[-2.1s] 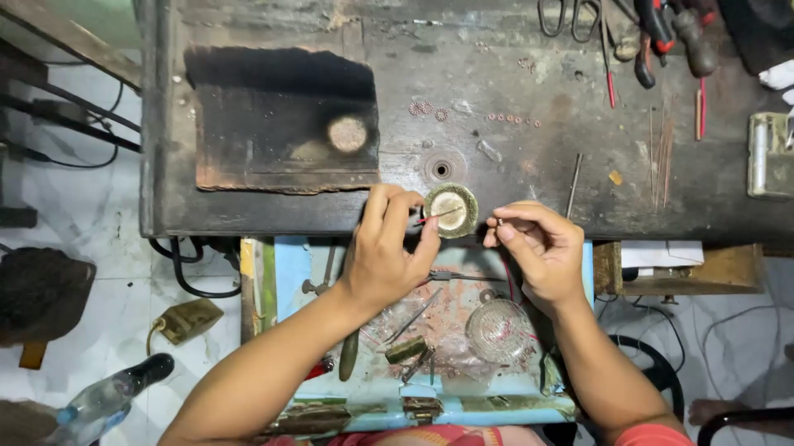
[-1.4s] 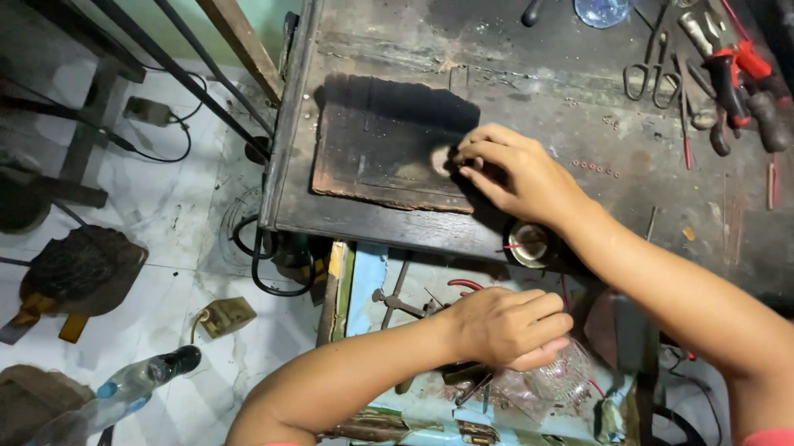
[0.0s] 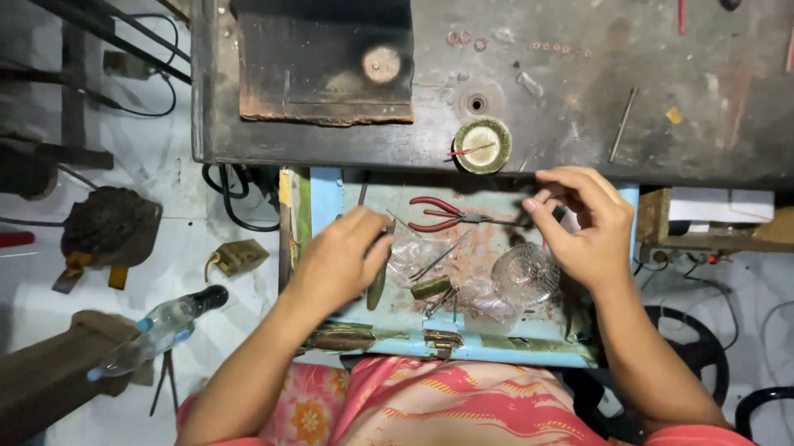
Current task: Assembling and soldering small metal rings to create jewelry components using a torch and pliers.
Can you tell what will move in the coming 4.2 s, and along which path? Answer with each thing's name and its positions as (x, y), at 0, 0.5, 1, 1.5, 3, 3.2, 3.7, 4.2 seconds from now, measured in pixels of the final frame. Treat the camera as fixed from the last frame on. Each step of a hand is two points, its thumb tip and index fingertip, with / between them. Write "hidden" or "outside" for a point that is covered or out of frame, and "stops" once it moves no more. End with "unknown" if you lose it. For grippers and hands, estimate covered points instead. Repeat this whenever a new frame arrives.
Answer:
silver tweezers: (433, 263) (378, 198) (308, 113) (324, 95) (346, 97) stops
left hand: (389, 243)/(391, 229) (428, 271)/(429, 264) (300, 133)/(298, 119) (314, 108)/(315, 101) (335, 100)/(337, 99) stops
right hand: (530, 198)/(539, 177) (508, 212)/(507, 211) (528, 200)/(527, 197) (531, 202)/(532, 193) stops

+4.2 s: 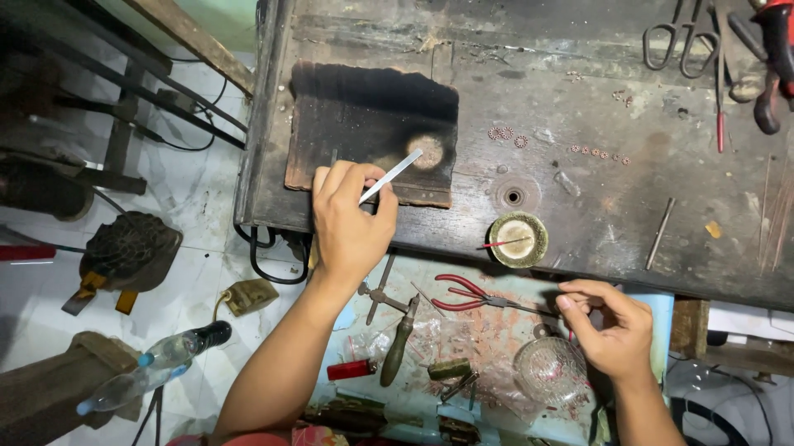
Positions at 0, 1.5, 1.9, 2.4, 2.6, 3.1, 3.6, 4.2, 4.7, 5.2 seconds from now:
small round greenish cup: (516, 239) (597, 29) (611, 33) stops
thin red-handled applicator: (502, 243) (587, 28) (599, 31) stops
silver tweezers: (390, 177) (443, 297) stops
light blue drawer: (478, 354) (471, 334) (479, 306) stops
metal gas torch: hidden hidden hidden hidden (143, 140) (217, 332) (263, 339) (504, 297) (470, 291) (461, 286)
red lighter: (351, 369) (351, 369) (351, 369) (351, 369) (351, 369) (351, 369) (351, 369) (376, 288) (418, 255) (413, 271)
left hand: (382, 185)/(385, 184) (420, 400)/(408, 402) (408, 340)/(377, 288) (244, 144)/(249, 145) (164, 171)/(171, 168) (298, 386)/(302, 381) (336, 368)/(339, 362) (381, 295)/(375, 287) (415, 219)/(431, 263) (408, 257)/(423, 289)
right hand: (562, 299)/(566, 288) (564, 56)/outside (606, 51)/outside (540, 374)/(534, 339) (493, 440)/(479, 405) (335, 439)/(325, 391) (363, 392)/(354, 392) (480, 360)/(462, 345) (459, 375)/(480, 330) (450, 364)/(472, 311)

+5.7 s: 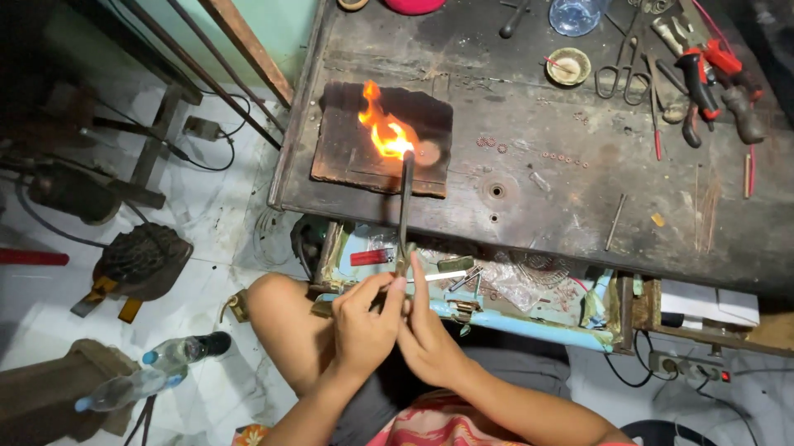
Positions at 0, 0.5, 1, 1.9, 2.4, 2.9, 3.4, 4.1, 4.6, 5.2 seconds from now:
metal gas torch: (403, 229) (395, 221) (397, 206) (402, 208) (400, 204) (395, 200) (395, 197) stops
left hand: (399, 280)/(400, 282) (389, 277)/(383, 255) (388, 269)/(386, 244) (390, 261)/(386, 249) (388, 258)/(386, 246) (381, 255)/(383, 242) (380, 254)/(381, 241) stops
right hand: (394, 310)/(416, 254) (379, 378)/(367, 352) (377, 392)/(359, 351) (369, 397)/(355, 347) (373, 397)/(355, 343) (462, 320)/(459, 263) (527, 256)/(534, 237) (526, 255)/(535, 237) (532, 257)/(537, 237) (581, 250)/(536, 244)

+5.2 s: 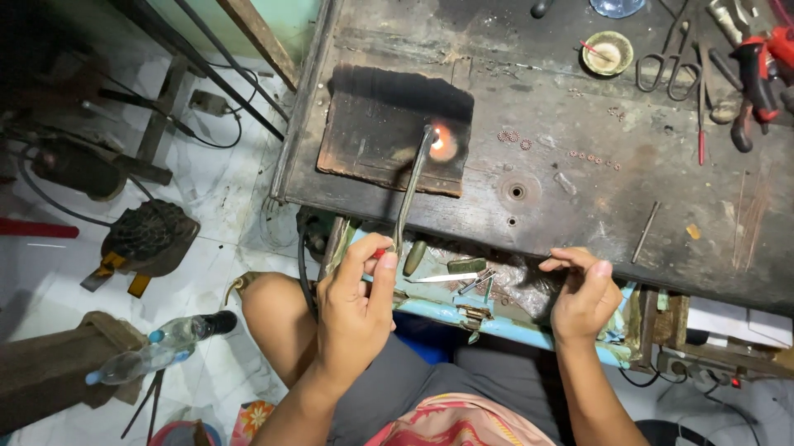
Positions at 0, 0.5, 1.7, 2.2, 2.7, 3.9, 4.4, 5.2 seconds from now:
right hand: (606, 265)/(556, 253) (590, 263)/(546, 248) (585, 261)/(549, 242) stops

